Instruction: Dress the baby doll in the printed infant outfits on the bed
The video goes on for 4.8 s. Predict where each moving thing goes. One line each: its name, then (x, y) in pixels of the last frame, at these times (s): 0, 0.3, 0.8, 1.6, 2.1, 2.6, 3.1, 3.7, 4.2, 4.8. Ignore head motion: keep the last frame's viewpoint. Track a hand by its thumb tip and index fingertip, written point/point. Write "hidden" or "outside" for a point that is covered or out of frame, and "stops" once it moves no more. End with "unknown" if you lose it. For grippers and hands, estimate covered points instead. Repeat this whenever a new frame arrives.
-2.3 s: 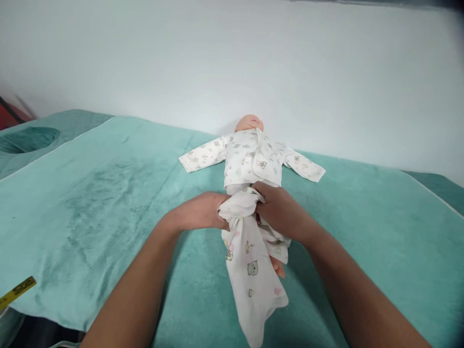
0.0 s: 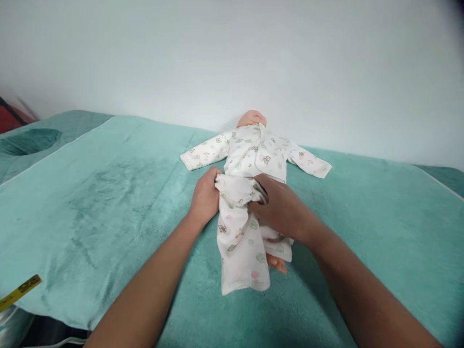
white printed baby pants: (245, 227) (247, 223) (253, 222) (250, 214) (255, 222) (255, 222) (255, 222) (254, 224) (255, 219) (251, 221)
left hand: (224, 184)/(222, 185) (226, 187)/(221, 183) (230, 223)/(232, 228) (221, 189)/(221, 190) (249, 177)/(245, 165) (231, 158)/(227, 165) (189, 169)/(189, 162) (246, 185)/(246, 184) (229, 175)/(234, 176) (239, 172)/(238, 177)
right hand: (254, 201)/(255, 196) (263, 194)/(266, 195) (260, 194)/(264, 191) (258, 192)/(255, 179) (271, 175)/(273, 169) (325, 155)/(329, 172) unknown

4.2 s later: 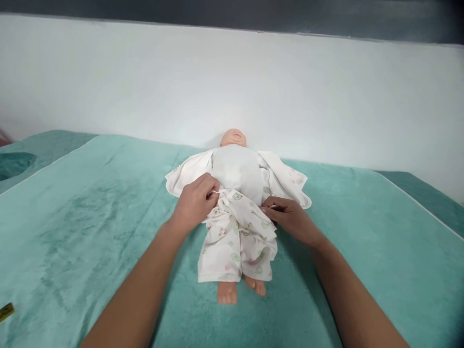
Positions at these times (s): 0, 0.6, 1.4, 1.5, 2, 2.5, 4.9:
white printed baby pants: (238, 236) (234, 238) (240, 218) (241, 214) (240, 216) (237, 216) (234, 220)
left hand: (210, 195)/(214, 196) (219, 192)/(219, 196) (212, 169)/(210, 172) (213, 162)/(210, 166) (218, 168)/(214, 172) (222, 150)/(218, 152) (213, 177)/(214, 175)
right hand: (260, 208)/(264, 216) (263, 223)/(266, 226) (262, 176)/(260, 175) (259, 167)/(260, 167) (255, 166)/(255, 168) (256, 162)/(259, 168) unknown

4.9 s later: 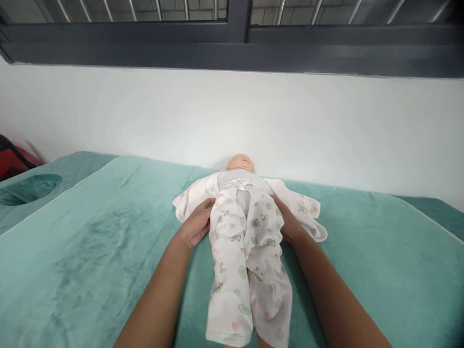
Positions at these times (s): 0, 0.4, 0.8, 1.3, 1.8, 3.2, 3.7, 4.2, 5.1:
white printed baby pants: (246, 253) (244, 248) (238, 251) (237, 250) (239, 248) stops
left hand: (225, 208)/(225, 203) (229, 207)/(228, 202) (217, 200)/(215, 205) (212, 188)/(218, 192) (223, 192)/(226, 187) (218, 203)/(219, 199) (223, 197)/(223, 194) (216, 189)/(217, 193) (216, 189)/(216, 191)

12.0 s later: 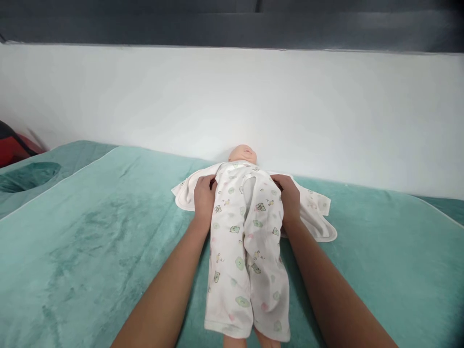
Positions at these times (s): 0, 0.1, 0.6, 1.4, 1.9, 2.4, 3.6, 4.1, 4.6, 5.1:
white printed baby pants: (246, 242) (246, 242) (245, 244) (240, 305) (245, 345) (257, 317) outside (252, 276) (257, 268) (258, 274)
left hand: (216, 183)/(221, 180) (215, 183)/(221, 179) (218, 176)/(220, 178) (209, 335)/(218, 300) outside outside/(259, 344) outside (218, 238)/(220, 222) (234, 229)/(236, 219) (233, 233)/(234, 222)
right hand: (273, 189)/(268, 180) (269, 189)/(265, 180) (269, 188)/(268, 179) (254, 342)/(238, 323) outside (282, 341)/(281, 324) outside (272, 256)/(262, 236) (260, 232)/(255, 230) (260, 255)/(256, 242)

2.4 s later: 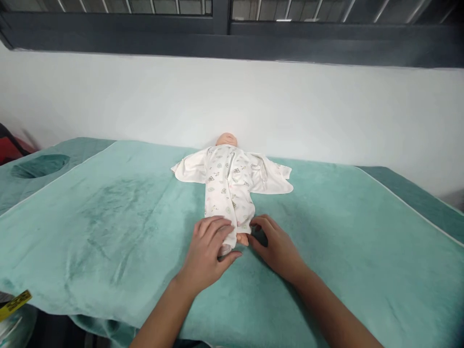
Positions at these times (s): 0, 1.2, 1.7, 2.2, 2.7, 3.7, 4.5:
white printed baby pants: (228, 198) (229, 200) (231, 201) (233, 194) (234, 197) (238, 201) (238, 201)
left hand: (236, 250)/(234, 229) (230, 262)/(236, 263) (210, 194)/(211, 185) (220, 184)/(222, 179) (221, 190)/(221, 185) (183, 177)/(176, 176) (238, 155)/(243, 162)
right hand: (250, 237)/(250, 228) (257, 253)/(266, 261) (248, 201)/(241, 191) (240, 188)/(236, 188) (239, 198)/(237, 193) (275, 178)/(280, 179) (247, 156)/(246, 161)

